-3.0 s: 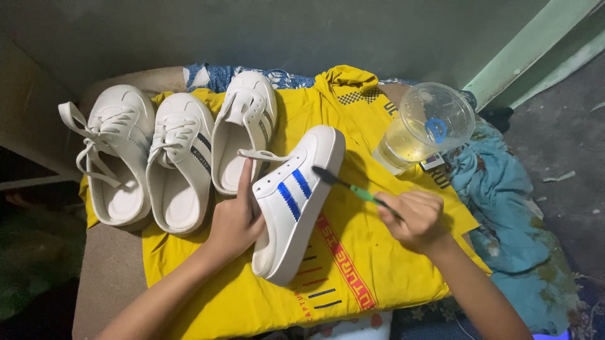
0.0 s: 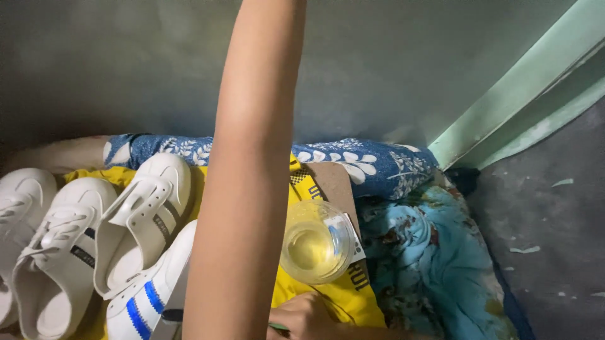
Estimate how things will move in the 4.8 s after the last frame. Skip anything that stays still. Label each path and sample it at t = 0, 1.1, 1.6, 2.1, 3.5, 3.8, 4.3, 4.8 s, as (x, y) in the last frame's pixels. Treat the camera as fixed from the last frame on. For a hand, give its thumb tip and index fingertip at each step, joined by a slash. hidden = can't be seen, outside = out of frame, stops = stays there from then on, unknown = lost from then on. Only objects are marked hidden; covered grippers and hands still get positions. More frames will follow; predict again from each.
white sneaker with blue stripes: (156, 297) (156, 297) (156, 297) (156, 297) (173, 331) (171, 327) (175, 314) (184, 308)
green and black toothbrush: (274, 326) (271, 326) (261, 327) (227, 319) (227, 317) (236, 316) (229, 322) (254, 298)
right hand: (273, 321)/(287, 329) (264, 326)/(275, 329) (261, 332)/(260, 326) (257, 323)/(252, 312) (244, 338)/(246, 323) (253, 333)/(254, 323) (248, 335)/(245, 327) (273, 312)/(266, 302)

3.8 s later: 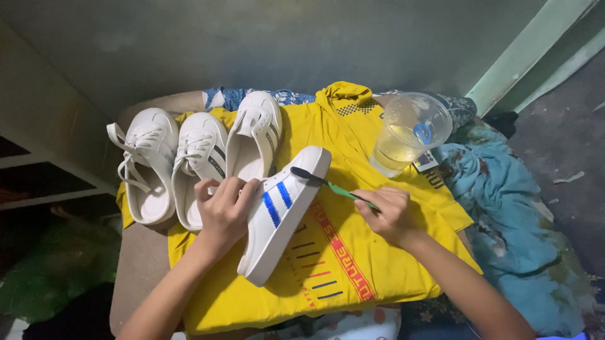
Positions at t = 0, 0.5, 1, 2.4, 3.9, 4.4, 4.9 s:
left hand: (247, 184)/(258, 182) (248, 179)/(253, 178) (258, 189)/(258, 175) (264, 194)/(254, 176) (267, 192)/(258, 178) (271, 198)/(254, 179) (260, 200)/(245, 174)

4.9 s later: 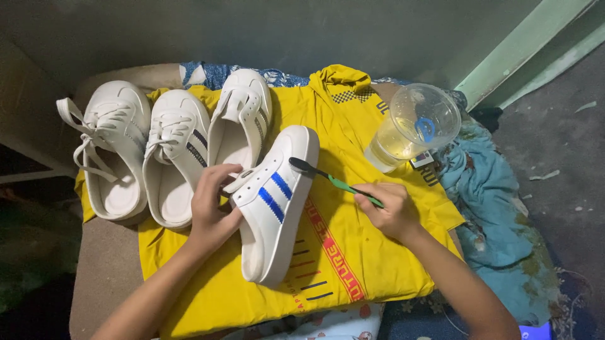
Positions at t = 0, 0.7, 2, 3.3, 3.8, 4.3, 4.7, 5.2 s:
green and black toothbrush: (339, 184) (340, 185) (341, 181) (351, 169) (346, 178) (348, 170) (345, 176) (345, 178)
left hand: (251, 196)/(235, 167) (248, 196)/(244, 196) (250, 216)/(219, 191) (247, 214)/(224, 190) (248, 207)/(231, 194) (249, 209)/(230, 193) (248, 206)/(218, 192) (241, 208)/(239, 195)
right hand: (355, 193)/(350, 192) (356, 194)/(350, 193) (358, 193)/(353, 193) (364, 183)/(359, 178) (362, 189)/(355, 187) (364, 182)/(356, 183) (362, 186)/(355, 186) (362, 187)/(355, 188)

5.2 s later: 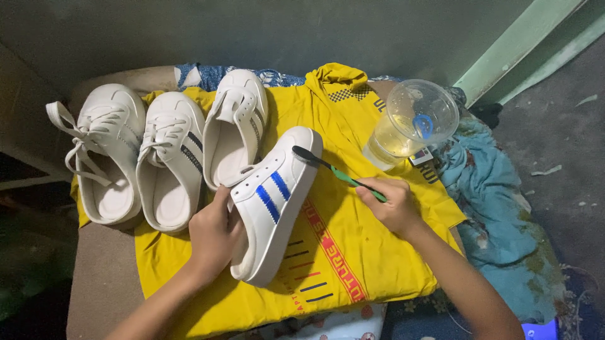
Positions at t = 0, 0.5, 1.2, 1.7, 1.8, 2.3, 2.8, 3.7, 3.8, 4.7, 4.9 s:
white sneaker with blue stripes: (275, 201) (267, 199) (266, 198) (268, 198) (268, 198) (267, 198) (267, 197) (260, 201) stops
green and black toothbrush: (341, 176) (343, 176) (348, 169) (349, 186) (349, 174) (341, 194) (385, 147) (527, 75) (534, 76) (484, 108) (479, 106)
left hand: (237, 208)/(234, 195) (253, 209)/(240, 218) (248, 211)/(240, 216) (250, 212)/(241, 217) (249, 213)/(239, 216) (249, 212)/(240, 217) (246, 214)/(235, 215) (247, 214)/(236, 212) (245, 214)/(236, 212) (245, 216)/(232, 219) (246, 215)/(233, 218)
right hand: (359, 185)/(353, 186) (359, 185)/(352, 181) (364, 182)/(357, 179) (366, 193)/(360, 189) (365, 189)/(358, 185) (361, 199)/(355, 193) (414, 174)/(410, 160) (596, 83)/(581, 71) outside/(589, 69) (519, 71)/(518, 80) (504, 69)/(503, 78)

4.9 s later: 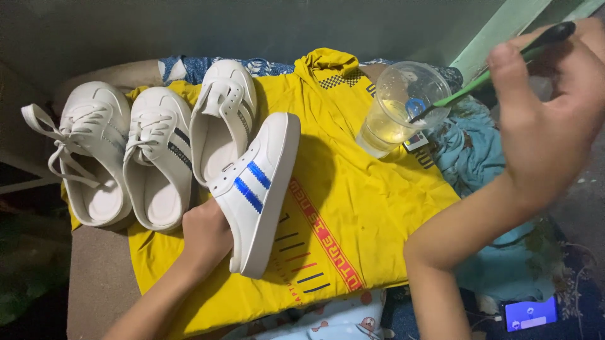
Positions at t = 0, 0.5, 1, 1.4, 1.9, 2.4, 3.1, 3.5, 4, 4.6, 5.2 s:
green and black toothbrush: (475, 84) (462, 80) (438, 87) (434, 90) (431, 88) (412, 79) (417, 78) (445, 118) (450, 147) (451, 126) (446, 125)
right hand: (501, 43)/(500, 52) (476, 34)/(490, 46) (448, 44)/(463, 55) (440, 50)/(478, 76) (424, 48)/(454, 64) (409, 44)/(441, 62) (413, 38)/(442, 51) (447, 90)/(465, 100) (480, 175)/(484, 156) (471, 162)/(468, 128) (467, 162)/(463, 130)

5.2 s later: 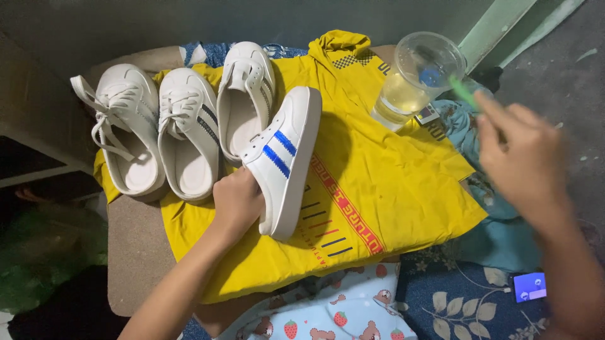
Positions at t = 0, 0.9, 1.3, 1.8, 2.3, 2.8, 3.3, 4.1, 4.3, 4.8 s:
green and black toothbrush: (462, 91) (471, 92) (488, 89) (411, 127) (358, 159) (351, 147) (359, 134) (341, 156) (347, 149) (353, 155)
right hand: (483, 124)/(478, 94) (493, 118)/(490, 90) (498, 119)/(496, 93) (432, 142)/(426, 126) (373, 164)/(377, 154) (364, 153)/(365, 150) (367, 143)/(367, 135) (352, 160)/(353, 158) (357, 156)/(359, 153) (367, 162)/(369, 152)

